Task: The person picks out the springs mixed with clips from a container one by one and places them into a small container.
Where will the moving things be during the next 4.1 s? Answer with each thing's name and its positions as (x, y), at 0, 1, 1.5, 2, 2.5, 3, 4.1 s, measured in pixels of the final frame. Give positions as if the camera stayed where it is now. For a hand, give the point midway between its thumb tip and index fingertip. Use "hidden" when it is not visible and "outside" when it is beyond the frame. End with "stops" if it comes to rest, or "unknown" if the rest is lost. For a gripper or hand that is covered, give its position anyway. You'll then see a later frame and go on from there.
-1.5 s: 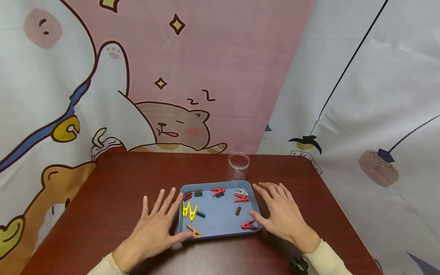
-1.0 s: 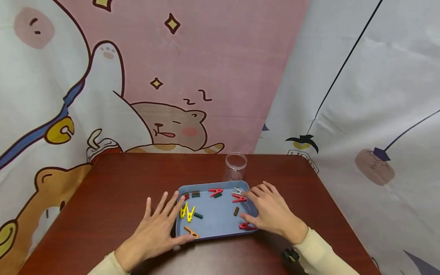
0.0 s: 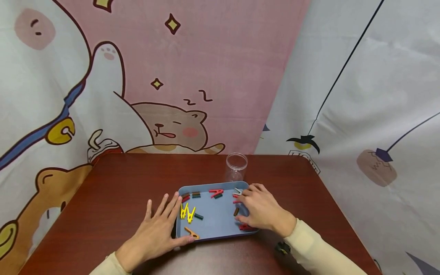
small brown ridged piece: (236, 212) (236, 212) (236, 211) (237, 211) (237, 211) (236, 205) (243, 162)
right hand: (241, 211) (242, 214) (242, 216) (242, 215) (242, 214) (243, 208) (248, 166)

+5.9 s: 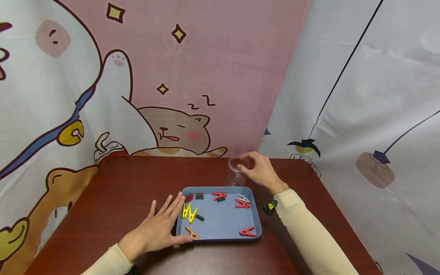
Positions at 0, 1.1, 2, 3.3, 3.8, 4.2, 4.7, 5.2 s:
right hand: (244, 163) (244, 164) (242, 167) (216, 191) (209, 206) (206, 218) (203, 220) (202, 221)

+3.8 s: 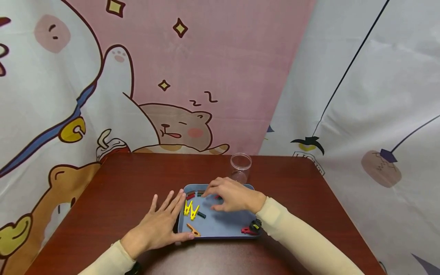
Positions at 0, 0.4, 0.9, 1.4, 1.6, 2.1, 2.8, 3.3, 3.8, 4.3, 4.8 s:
small dark green ridged piece: (201, 215) (201, 215) (201, 215) (201, 214) (201, 215) (203, 215) (205, 205) (212, 194) (219, 180) (230, 169) (238, 160)
right hand: (211, 204) (208, 216) (205, 218) (204, 219) (204, 219) (206, 219) (209, 210) (216, 197) (224, 184) (234, 173) (242, 163)

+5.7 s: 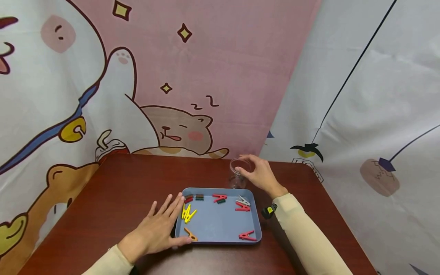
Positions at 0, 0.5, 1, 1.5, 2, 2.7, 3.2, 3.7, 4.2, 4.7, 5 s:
small red ridged piece: (188, 200) (188, 200) (188, 200) (188, 200) (188, 200) (188, 200) (188, 200) (188, 201) (188, 198) (190, 193) (193, 189)
right hand: (242, 165) (242, 166) (240, 166) (231, 169) (211, 185) (195, 197) (194, 199) (192, 203) (194, 199) (195, 195) (197, 192)

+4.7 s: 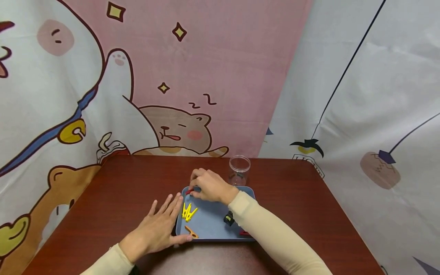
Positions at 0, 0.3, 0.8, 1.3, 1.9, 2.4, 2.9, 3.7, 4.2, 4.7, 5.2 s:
small red ridged piece: (190, 192) (193, 187) (196, 182) (205, 176) (215, 171) (223, 168) (233, 162) (240, 161) hidden hidden hidden
right hand: (195, 193) (197, 190) (200, 184) (207, 178) (217, 174) (226, 171) (236, 165) (241, 164) stops

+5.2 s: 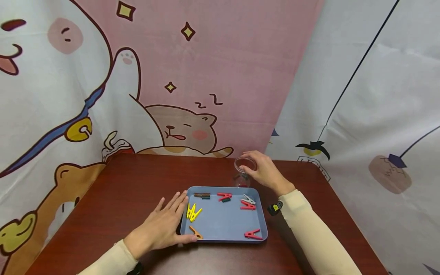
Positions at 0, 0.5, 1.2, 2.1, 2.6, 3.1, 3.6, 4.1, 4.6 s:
right hand: (246, 164) (244, 165) (236, 166) (215, 178) (207, 188) (201, 196) stops

